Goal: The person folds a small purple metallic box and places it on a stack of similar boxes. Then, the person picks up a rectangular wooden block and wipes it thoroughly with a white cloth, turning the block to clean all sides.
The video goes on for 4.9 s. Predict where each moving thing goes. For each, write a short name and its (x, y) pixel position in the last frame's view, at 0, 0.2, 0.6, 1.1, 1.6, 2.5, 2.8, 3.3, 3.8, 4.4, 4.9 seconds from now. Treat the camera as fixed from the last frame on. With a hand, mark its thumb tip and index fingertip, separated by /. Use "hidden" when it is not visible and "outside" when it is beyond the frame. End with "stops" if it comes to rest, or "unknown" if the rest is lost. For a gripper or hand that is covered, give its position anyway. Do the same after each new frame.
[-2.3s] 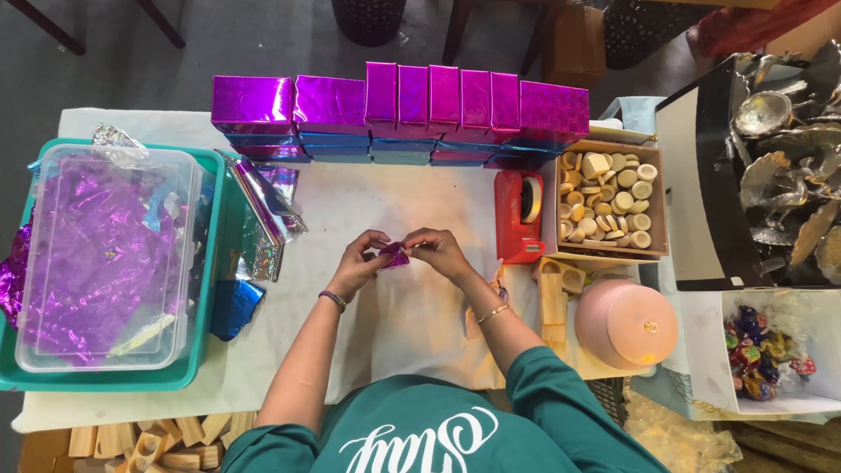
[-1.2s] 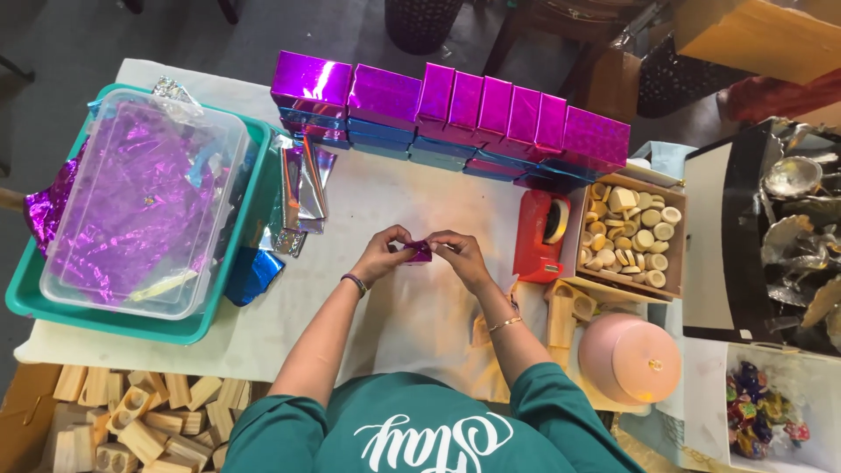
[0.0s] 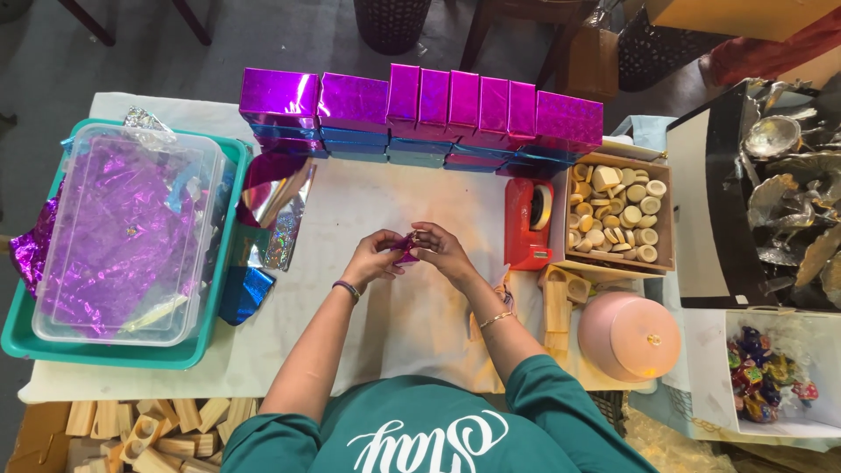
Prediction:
left hand: (402, 250)/(402, 242) (403, 250)/(403, 242) (403, 248)/(399, 237) (410, 248)/(405, 228) (414, 238)/(420, 229) (412, 238)/(415, 231) (409, 239)/(415, 236) (418, 226)/(409, 221) (404, 241)/(409, 241) (408, 239)/(414, 226) (408, 233)/(405, 207)

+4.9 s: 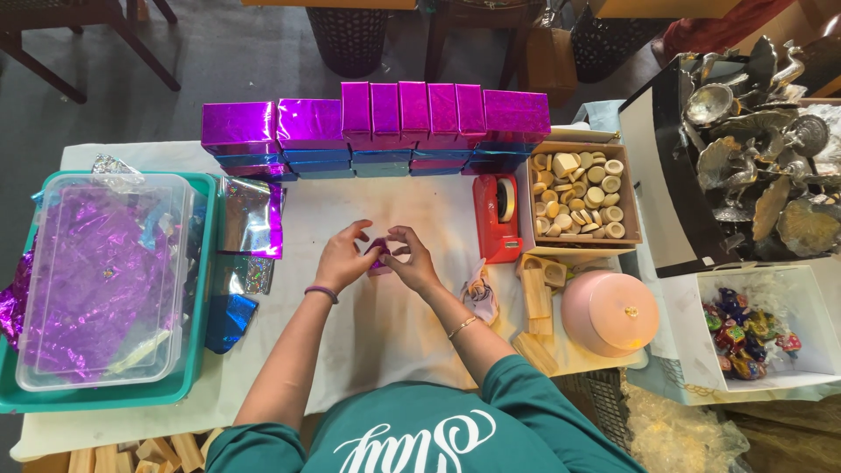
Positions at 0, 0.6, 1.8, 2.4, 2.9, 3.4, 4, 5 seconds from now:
left hand: (376, 248)/(371, 224) (375, 261)/(371, 244) (378, 262)/(378, 248) (376, 253)/(372, 238) (380, 255)/(380, 251) (377, 258)/(372, 241) (351, 257)/(360, 236) (379, 256)/(376, 248)
right hand: (380, 258)/(390, 232) (382, 267)/(391, 227) (392, 269)/(386, 246) (380, 267)/(379, 250) (398, 236)/(394, 218) (390, 257)/(384, 252) (390, 254)/(389, 253) (397, 252)/(392, 249)

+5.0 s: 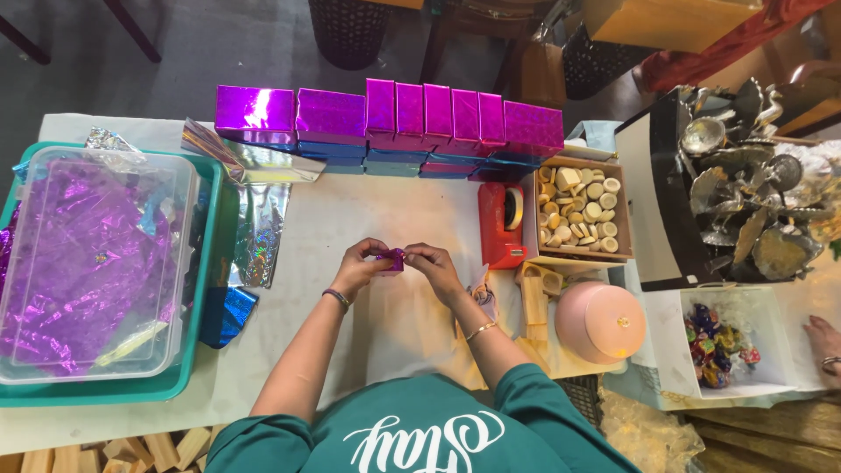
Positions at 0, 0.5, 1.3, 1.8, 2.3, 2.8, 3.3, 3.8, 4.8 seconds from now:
left hand: (390, 260)/(386, 252) (392, 264)/(385, 257) (390, 262)/(386, 250) (388, 262)/(389, 247) (389, 260)/(390, 245) (392, 261)/(399, 245) (395, 252)/(403, 251) (399, 246)/(402, 242) (389, 274)/(395, 264)
right hand: (409, 257)/(403, 254) (403, 262)/(399, 254) (395, 272)/(395, 236) (391, 272)/(397, 230) (387, 269)/(400, 231) (389, 263)/(413, 222) (389, 259)/(408, 242) (392, 258)/(404, 250) (393, 266)/(397, 258)

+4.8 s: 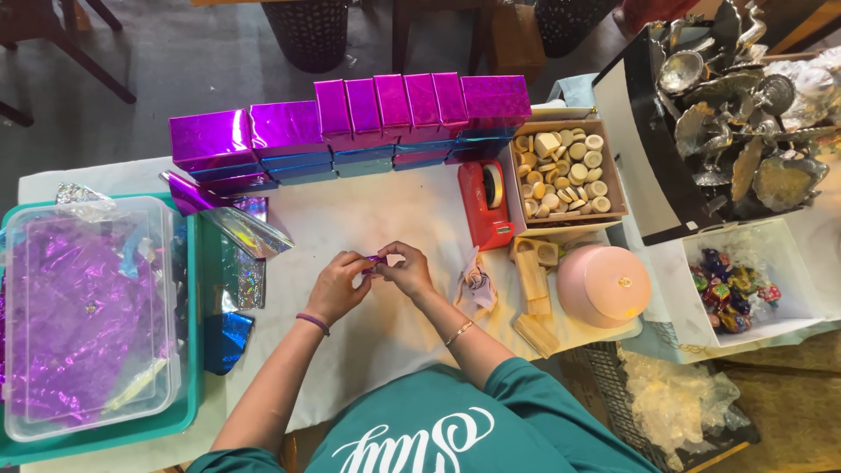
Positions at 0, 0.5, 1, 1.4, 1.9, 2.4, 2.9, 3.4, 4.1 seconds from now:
small purple metallic box: (373, 265) (372, 263) (372, 263) (367, 266) (349, 252) (353, 253) (356, 248) (358, 249) (361, 235)
left hand: (368, 276)/(373, 265) (365, 282)/(371, 277) (368, 267)/(370, 257) (371, 271)/(362, 256) (344, 264)/(340, 248) (344, 266)/(341, 247) (349, 261)/(346, 243) (355, 259)/(349, 244) (375, 260)/(359, 242)
right hand: (378, 265)/(380, 257) (385, 273)/(378, 266) (385, 277)/(379, 271) (429, 250)/(433, 236) (511, 215)/(517, 215) (510, 210)/(516, 212) (506, 224)/(529, 218) (506, 233)/(510, 232) (406, 268)/(405, 263)

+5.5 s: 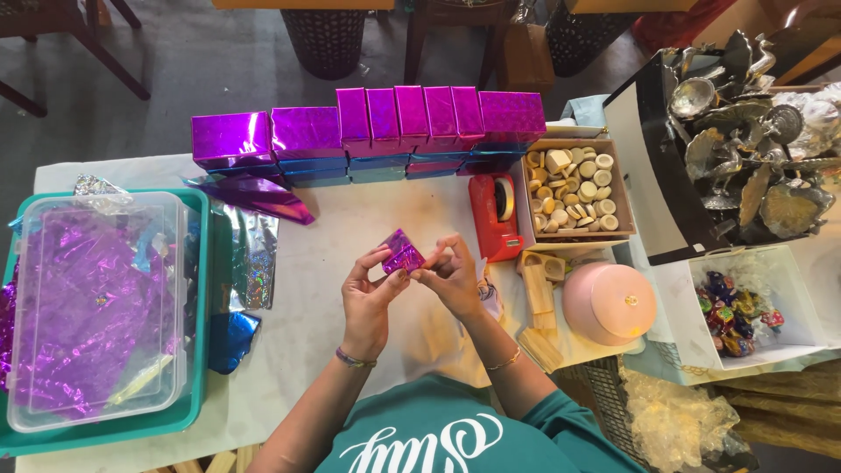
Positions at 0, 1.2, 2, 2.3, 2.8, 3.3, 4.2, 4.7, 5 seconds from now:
small purple metallic box: (401, 254) (388, 282) (392, 261) (403, 278) (399, 296) (390, 316) (327, 200) (299, 133) (299, 125)
left hand: (399, 273)/(388, 253) (377, 254)/(389, 240) (387, 275)/(346, 238) (401, 297)/(356, 230) (401, 308)/(376, 238) (390, 312)/(390, 246) (310, 198)/(301, 191) (289, 122)/(277, 116) (291, 117)/(267, 118)
right hand: (415, 271)/(436, 250) (410, 297)/(400, 295) (414, 280)/(412, 258) (424, 270)/(415, 241) (416, 275)/(413, 281) (411, 278)/(410, 292) (442, 284)/(441, 285) stops

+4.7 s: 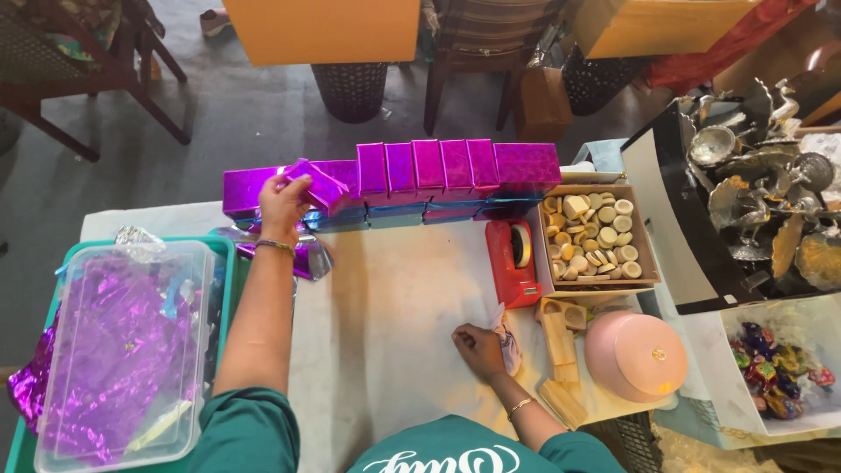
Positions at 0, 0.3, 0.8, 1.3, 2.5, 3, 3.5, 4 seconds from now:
small purple metallic box: (315, 185) (318, 176) (334, 167) (343, 168) stops
left hand: (306, 177)/(296, 171) (308, 171)/(286, 172) (331, 155)/(332, 145) (328, 146)/(305, 144) (302, 230)/(289, 147) (302, 219)/(301, 161) (308, 220)/(304, 160) (277, 220)/(272, 163)

